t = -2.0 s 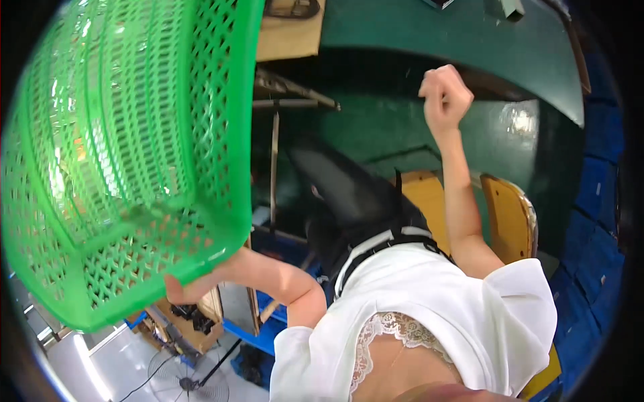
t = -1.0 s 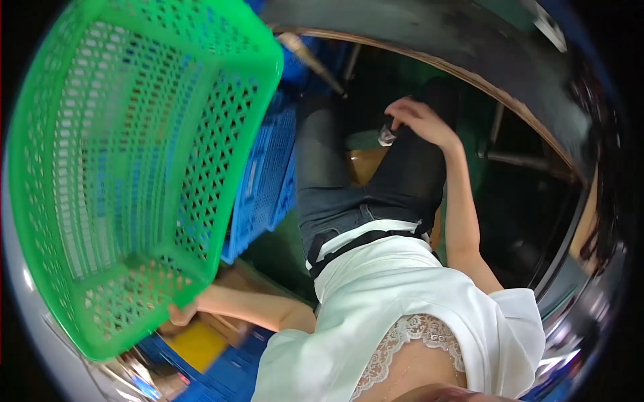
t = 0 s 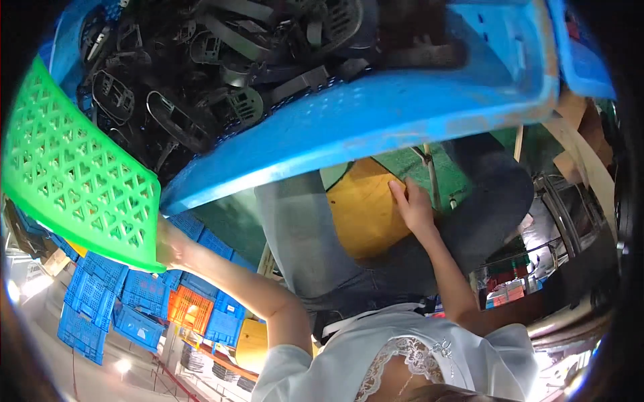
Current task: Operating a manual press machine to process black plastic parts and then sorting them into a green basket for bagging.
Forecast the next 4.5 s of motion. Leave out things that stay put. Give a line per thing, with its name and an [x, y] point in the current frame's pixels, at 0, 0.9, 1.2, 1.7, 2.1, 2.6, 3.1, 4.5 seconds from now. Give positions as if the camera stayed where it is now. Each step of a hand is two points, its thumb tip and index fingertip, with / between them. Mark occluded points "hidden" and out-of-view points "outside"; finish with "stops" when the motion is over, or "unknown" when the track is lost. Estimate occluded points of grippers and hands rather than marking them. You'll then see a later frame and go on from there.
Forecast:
green plastic basket: [75, 181] [124, 146] [136, 138] [114, 111] [71, 228] [103, 230] [109, 222] [111, 236]
black oval plastic part: hidden hidden hidden hidden [360, 160] [116, 265] [90, 219] [90, 246]
left hand: [135, 202]/[117, 217] [141, 273]/[130, 217] [137, 261]/[133, 211] [144, 232]/[139, 196] [134, 272]/[117, 237] [160, 263]/[155, 237] [171, 276]/[160, 235] [166, 267]/[159, 245]
right hand: [394, 184]/[405, 191] [401, 161]/[403, 151] [419, 148]/[418, 139] [387, 87]/[385, 77] [392, 165]/[385, 167] [108, 263]/[95, 257] [286, 41]/outside [41, 134]/[34, 119]

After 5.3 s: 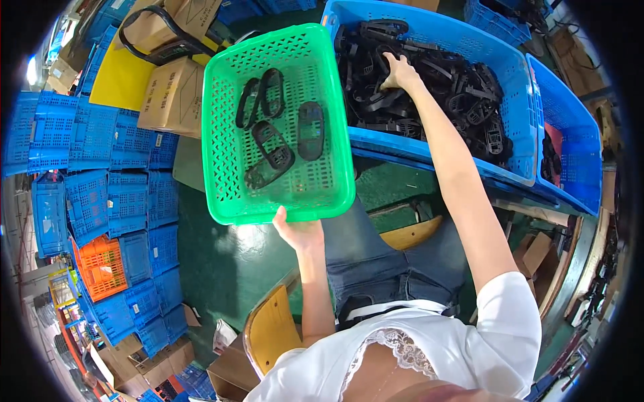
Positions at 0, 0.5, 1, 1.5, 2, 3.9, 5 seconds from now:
green plastic basket: [278, 125] [290, 127] [285, 128] [260, 139] [271, 131] [279, 131] [277, 131]
black oval plastic part: [272, 92] [288, 90] [294, 88] [264, 96] [280, 87] [293, 81] hidden
small bunch of black plastic parts: [385, 75] [443, 62] [283, 154] [262, 164] [275, 157] [282, 151] hidden
bunch of black plastic parts: hidden hidden hidden hidden hidden [376, 81] [277, 83]
left hand: [279, 209]/[279, 187] [294, 207]/[299, 185] [289, 209]/[293, 187] [274, 217]/[273, 196] [274, 211]/[276, 188] [279, 209]/[280, 187] [286, 205]/[287, 183]
right hand: [383, 89]/[385, 53] [434, 75]/[441, 57] [364, 64]/[350, 25] [382, 127]/[377, 82] [380, 129]/[359, 81] [380, 98]/[388, 74] [300, 74]/[290, 44]

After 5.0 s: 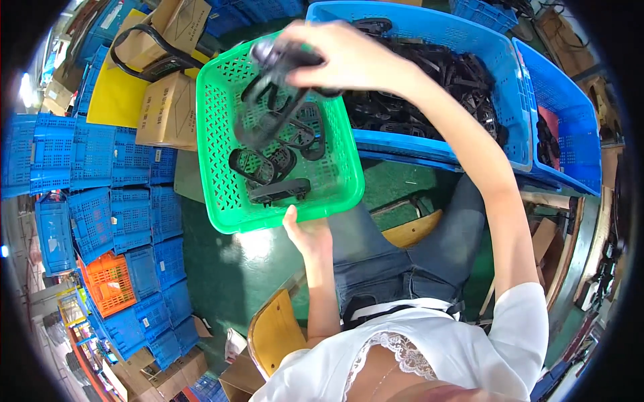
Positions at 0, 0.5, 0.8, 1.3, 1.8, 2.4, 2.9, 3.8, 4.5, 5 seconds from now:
green plastic basket: [279, 136] [279, 130] [277, 129] [279, 131] [283, 130] [285, 129] [284, 131] [285, 127] [291, 114] [287, 117]
black oval plastic part: hidden [287, 82] [288, 80] [292, 82] [297, 80] [301, 80] [303, 79] [305, 76] [312, 63] [310, 61]
bunch of black plastic parts: [277, 88] [295, 123] [294, 123] [298, 126] [301, 128] [303, 129] hidden hidden hidden hidden
bunch of black plastic parts: hidden hidden hidden [403, 101] [405, 107] [403, 54] [287, 117] [285, 127] [292, 119] [290, 122]
left hand: [292, 208]/[291, 186] [285, 210]/[290, 192] [284, 210]/[286, 191] [287, 214]/[289, 196] [286, 217]/[289, 198] [285, 220]/[288, 197] [283, 218]/[286, 198] [292, 215]/[294, 196] [294, 205]/[300, 192] [299, 198]/[306, 186]
right hand: [299, 79]/[286, 50] [407, 129]/[392, 82] [399, 134]/[384, 89] [414, 140]/[399, 100] [422, 144]/[405, 108] [404, 68]/[410, 45] [295, 107]/[296, 80] [404, 98]/[389, 80] [396, 85]/[380, 52] [392, 80]/[389, 56]

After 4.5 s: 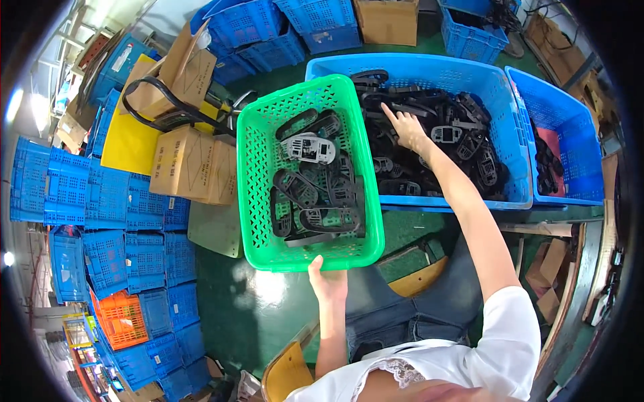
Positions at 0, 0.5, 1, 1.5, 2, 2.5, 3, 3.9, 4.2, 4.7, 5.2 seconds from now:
bunch of black plastic parts: [392, 109] [394, 119] [399, 70] [293, 179] [301, 177] [300, 182] [300, 181] [301, 180] [298, 176] hidden hidden
bunch of black plastic parts: hidden hidden hidden hidden [376, 79] hidden hidden [404, 101] [375, 94] [309, 168] [319, 172]
left hand: [317, 258]/[321, 246] [321, 251]/[327, 240] [324, 244]/[322, 232] [326, 246]/[328, 242] [327, 260]/[333, 246] [320, 268]/[330, 258] [322, 267]/[329, 253] [322, 262]/[329, 250] [322, 260]/[330, 248] [322, 262]/[327, 248] [324, 266]/[330, 253]
right hand: [399, 136]/[382, 105] [395, 131]/[391, 109] [420, 73]/[418, 50] [395, 91]/[391, 72] [374, 111]/[361, 76] [369, 105]/[350, 80] [370, 118]/[349, 86] [400, 104]/[400, 96] [370, 93]/[356, 70] [335, 71]/[339, 70] [385, 118]/[376, 92]

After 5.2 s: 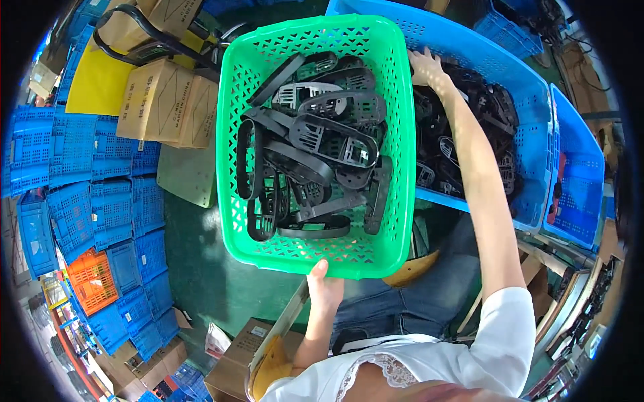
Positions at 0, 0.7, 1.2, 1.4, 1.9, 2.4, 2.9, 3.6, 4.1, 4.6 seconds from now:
black oval plastic part: hidden [430, 10] [306, 118] [303, 122] [305, 122] [304, 121] [302, 122] [305, 114] hidden hidden
large bunch of black plastic parts: hidden hidden hidden hidden hidden [417, 78] [419, 77] [337, 38] [310, 80] [322, 78]
left hand: [319, 262]/[325, 238] [315, 251]/[325, 233] [322, 255]/[329, 234] [321, 259]/[326, 237] [318, 255]/[326, 235] [318, 253]/[326, 235] [318, 248]/[326, 231] [326, 243]/[327, 228] stops
right hand: [409, 80]/[406, 48] [388, 6]/outside [389, 67]/[388, 53] [392, 93]/[388, 70] [404, 110]/[388, 81] [407, 108]/[388, 89] [414, 110]/[416, 77] [329, 69]/[301, 28] [360, 80]/[334, 39] [326, 40]/[307, 26]

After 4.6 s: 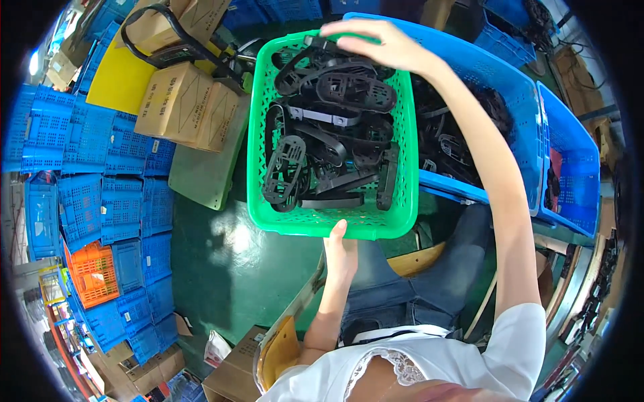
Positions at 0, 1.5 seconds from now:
left hand: [339, 222]/[340, 210] [339, 240]/[339, 223]
right hand: [343, 44]/[328, 34] [400, 99]/[404, 69]

